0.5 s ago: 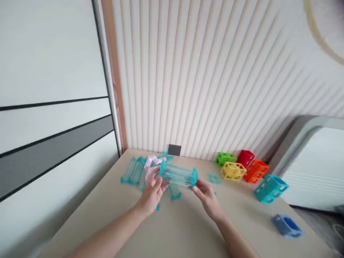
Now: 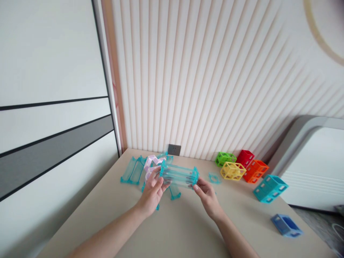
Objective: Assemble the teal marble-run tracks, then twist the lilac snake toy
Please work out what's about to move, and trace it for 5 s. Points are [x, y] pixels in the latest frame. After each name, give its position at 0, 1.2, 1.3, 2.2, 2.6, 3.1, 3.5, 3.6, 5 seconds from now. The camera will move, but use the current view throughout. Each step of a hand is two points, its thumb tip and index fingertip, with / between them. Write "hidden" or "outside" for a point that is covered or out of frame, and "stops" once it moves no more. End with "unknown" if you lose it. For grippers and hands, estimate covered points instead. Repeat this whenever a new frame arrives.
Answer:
stack of straight teal tracks: [179, 175] [201, 150] [201, 150] [198, 157] stops
left hand: [161, 177]/[162, 168] [190, 149]/[188, 147] [191, 150]/[189, 148] unknown
right hand: [194, 185]/[188, 177] [210, 155]/[208, 154] [210, 155]/[208, 155] [206, 160]/[208, 161] [205, 163]/[207, 162] [207, 165]/[210, 166] stops

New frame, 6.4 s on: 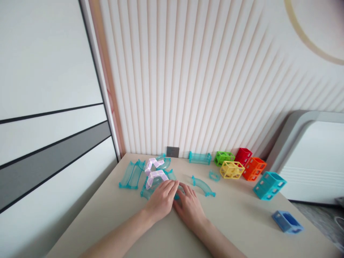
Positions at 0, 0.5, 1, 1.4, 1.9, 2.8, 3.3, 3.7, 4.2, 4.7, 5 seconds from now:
straight teal track: [173, 182] [180, 177] [185, 176] [185, 176] [199, 154] stops
left hand: [172, 192]/[180, 182] [172, 196]/[175, 183] [174, 197]/[173, 182] [175, 184]/[177, 168] [188, 153]/[189, 149] [191, 156]/[191, 152] [191, 159]/[189, 161] stops
right hand: [176, 200]/[172, 188] [189, 183]/[186, 180] [201, 177]/[195, 179] [206, 172]/[197, 172] [209, 154]/[206, 155] [211, 156]/[212, 157] stops

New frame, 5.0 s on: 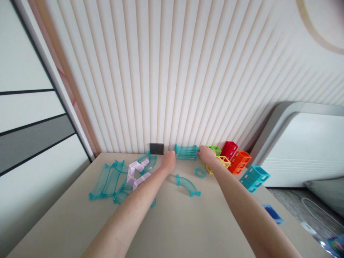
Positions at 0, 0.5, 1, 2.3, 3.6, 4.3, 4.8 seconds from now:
curved teal track: [188, 184] [188, 184] [188, 184] [184, 182] [174, 190] stops
left hand: [176, 155]/[175, 157] [176, 154]/[175, 157] [176, 158]/[174, 159] [136, 200]/[144, 192] [148, 244]/[154, 237] [144, 238]/[152, 230] [116, 176]/[120, 175]
right hand: [198, 153]/[200, 152] [197, 154]/[200, 152] [201, 153]/[202, 152] [187, 187]/[186, 179] [177, 193]/[173, 187] stops

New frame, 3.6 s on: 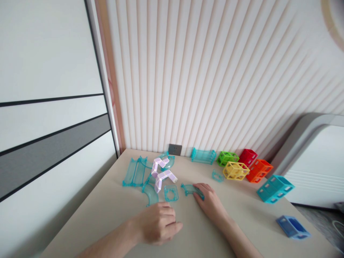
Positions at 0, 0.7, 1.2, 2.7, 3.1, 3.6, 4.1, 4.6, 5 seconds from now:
lilac snake toy: [161, 173] [161, 173] [161, 173] [161, 176] [151, 172] [163, 179] [167, 186] [170, 188] [170, 188]
wavy teal track: [130, 173] [130, 173] [130, 173] [130, 173] [130, 173] [130, 173] [130, 173] [130, 173] [133, 166]
left hand: [174, 232]/[179, 228] [172, 225]/[179, 220] [143, 170]/[146, 170] [154, 177]/[160, 174] [144, 168]/[146, 169] [156, 175]/[159, 174] [158, 182]/[162, 170] [141, 170]/[138, 165] [136, 171]/[136, 166]

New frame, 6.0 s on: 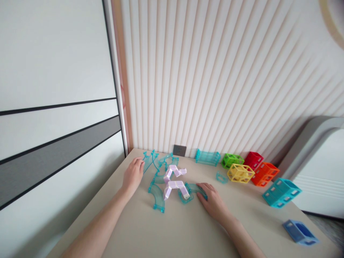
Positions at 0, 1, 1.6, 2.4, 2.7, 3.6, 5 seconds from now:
wavy teal track: [144, 161] [137, 154] [183, 178] [193, 185] [191, 184] [195, 190] [201, 183]
wavy teal track: [150, 162] [143, 158] [191, 187] [205, 186] [205, 193] [204, 191] [207, 188]
left hand: [143, 163]/[144, 163] [138, 156]/[137, 157] [179, 181]/[182, 174] [186, 196]/[189, 185] [180, 190]/[188, 185] [195, 224]/[194, 189] [191, 203]/[187, 180]
right hand: [199, 192]/[195, 185] [199, 192]/[195, 185] [185, 201]/[182, 194] [202, 191]/[197, 191] [203, 189]/[196, 186] [202, 188]/[198, 189] [202, 189]/[200, 187]

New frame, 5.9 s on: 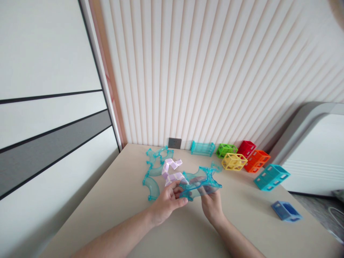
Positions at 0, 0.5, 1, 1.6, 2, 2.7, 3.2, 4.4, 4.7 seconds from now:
wavy teal track: [196, 179] [198, 178] [193, 173] [194, 173] [193, 171] [200, 182] [193, 196] [181, 180] [197, 159]
wavy teal track: [201, 187] [203, 186] [200, 177] [202, 179] [201, 177] [206, 185] [199, 195] [182, 186] [196, 164]
left hand: [188, 200]/[187, 186] [187, 202]/[186, 184] [183, 195]/[188, 188] [185, 196]/[189, 188] [181, 193]/[188, 187] [182, 192]/[189, 187] [188, 198]/[188, 199] [183, 194]/[183, 196] [180, 191]/[181, 187]
right hand: [198, 184]/[194, 186] [199, 183]/[195, 184] [196, 181]/[196, 182] [197, 181]/[196, 182] [197, 186]/[191, 178] [205, 180]/[198, 174] [194, 190]/[184, 188] [191, 191]/[187, 182] [206, 171]/[203, 168]

